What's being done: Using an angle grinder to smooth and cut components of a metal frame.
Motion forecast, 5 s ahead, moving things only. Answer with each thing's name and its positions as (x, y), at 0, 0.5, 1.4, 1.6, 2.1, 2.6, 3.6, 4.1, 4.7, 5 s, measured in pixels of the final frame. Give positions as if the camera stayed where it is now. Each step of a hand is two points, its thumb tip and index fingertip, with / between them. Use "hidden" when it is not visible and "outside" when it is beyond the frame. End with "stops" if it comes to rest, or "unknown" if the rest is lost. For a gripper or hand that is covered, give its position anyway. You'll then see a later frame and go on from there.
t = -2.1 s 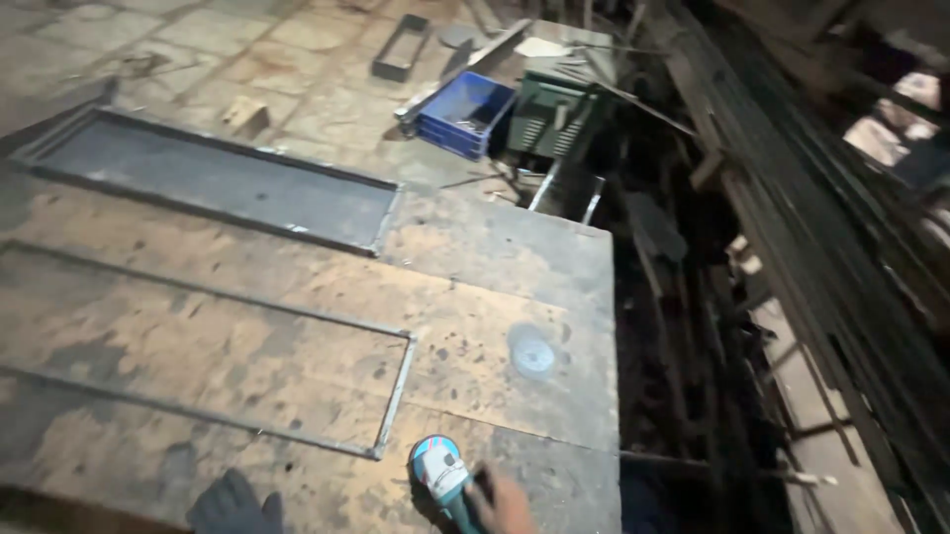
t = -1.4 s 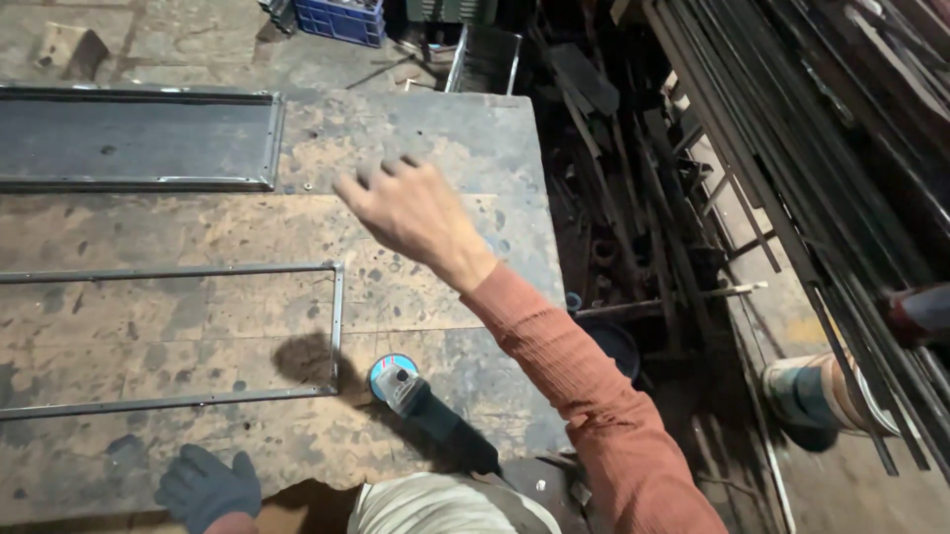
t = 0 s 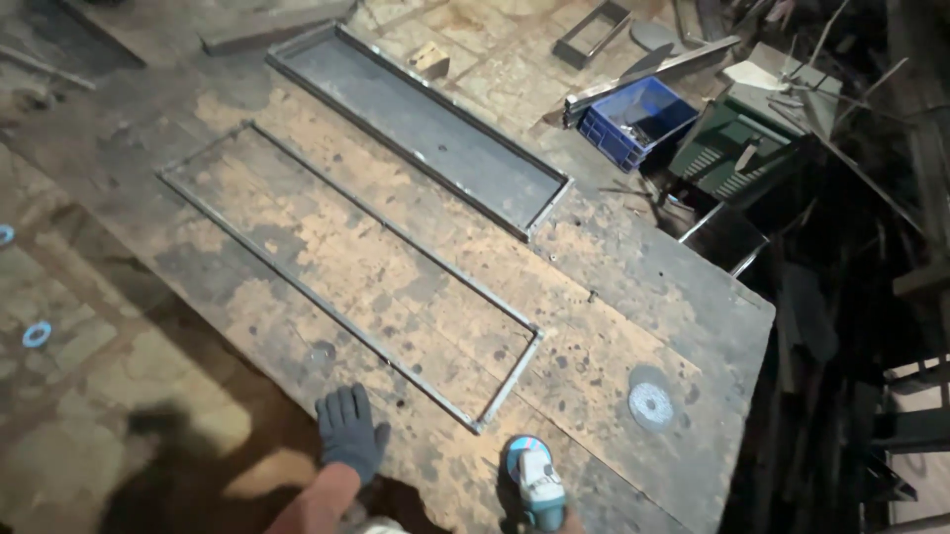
teal angle grinder: (543, 501) (530, 510) (500, 522) outside outside (526, 531) (484, 529) (483, 524) (480, 523) outside
left hand: (384, 427)/(355, 385) (393, 444)/(379, 397) (481, 523)/(499, 532) outside (504, 525)/outside (505, 527)/outside (483, 520)/outside (479, 506)/(487, 518) (474, 497)/(500, 481) outside
right hand: (524, 530)/(555, 492) outside/(538, 526) outside/(487, 530) outside outside outside/(522, 520) (455, 514)/(478, 511) (454, 507)/(492, 505) (450, 511)/(486, 511) (447, 511)/(482, 512)

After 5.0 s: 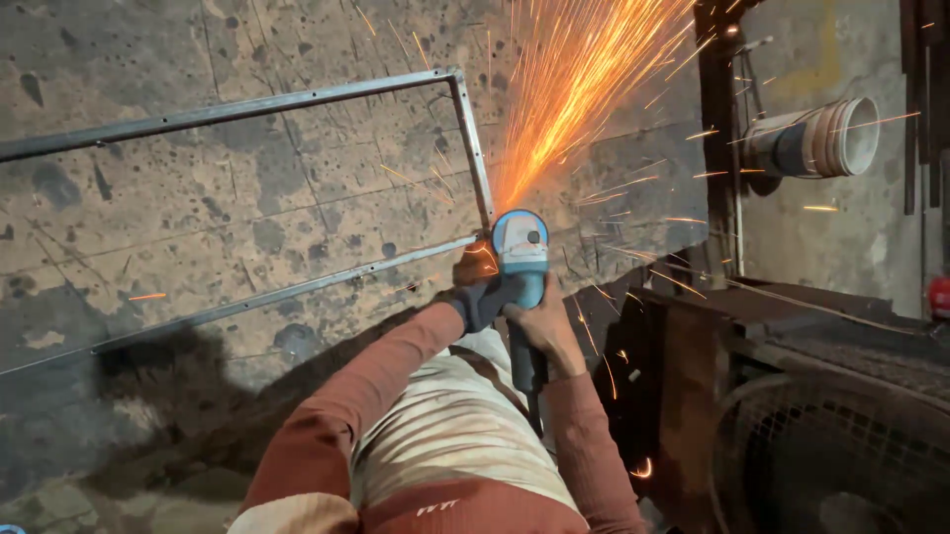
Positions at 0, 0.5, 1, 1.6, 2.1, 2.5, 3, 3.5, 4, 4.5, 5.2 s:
left hand: (522, 284)/(533, 270) (520, 290)/(525, 255) (519, 279)/(520, 242) (518, 281)/(521, 249) (520, 282)/(526, 253) (512, 278)/(520, 253) (518, 271)/(522, 281) (519, 300)/(503, 303) (523, 300)/(512, 303) (532, 298)/(513, 308) (526, 290)/(518, 295)
right hand: (506, 307)/(529, 275) (504, 310)/(529, 275) (499, 304)/(528, 269) (496, 302)/(523, 270) (495, 303)/(526, 269) (496, 298)/(529, 263) (503, 292)/(527, 260) (508, 318)/(519, 286) (510, 318)/(511, 287) (520, 316)/(534, 282) (510, 312)/(533, 264)

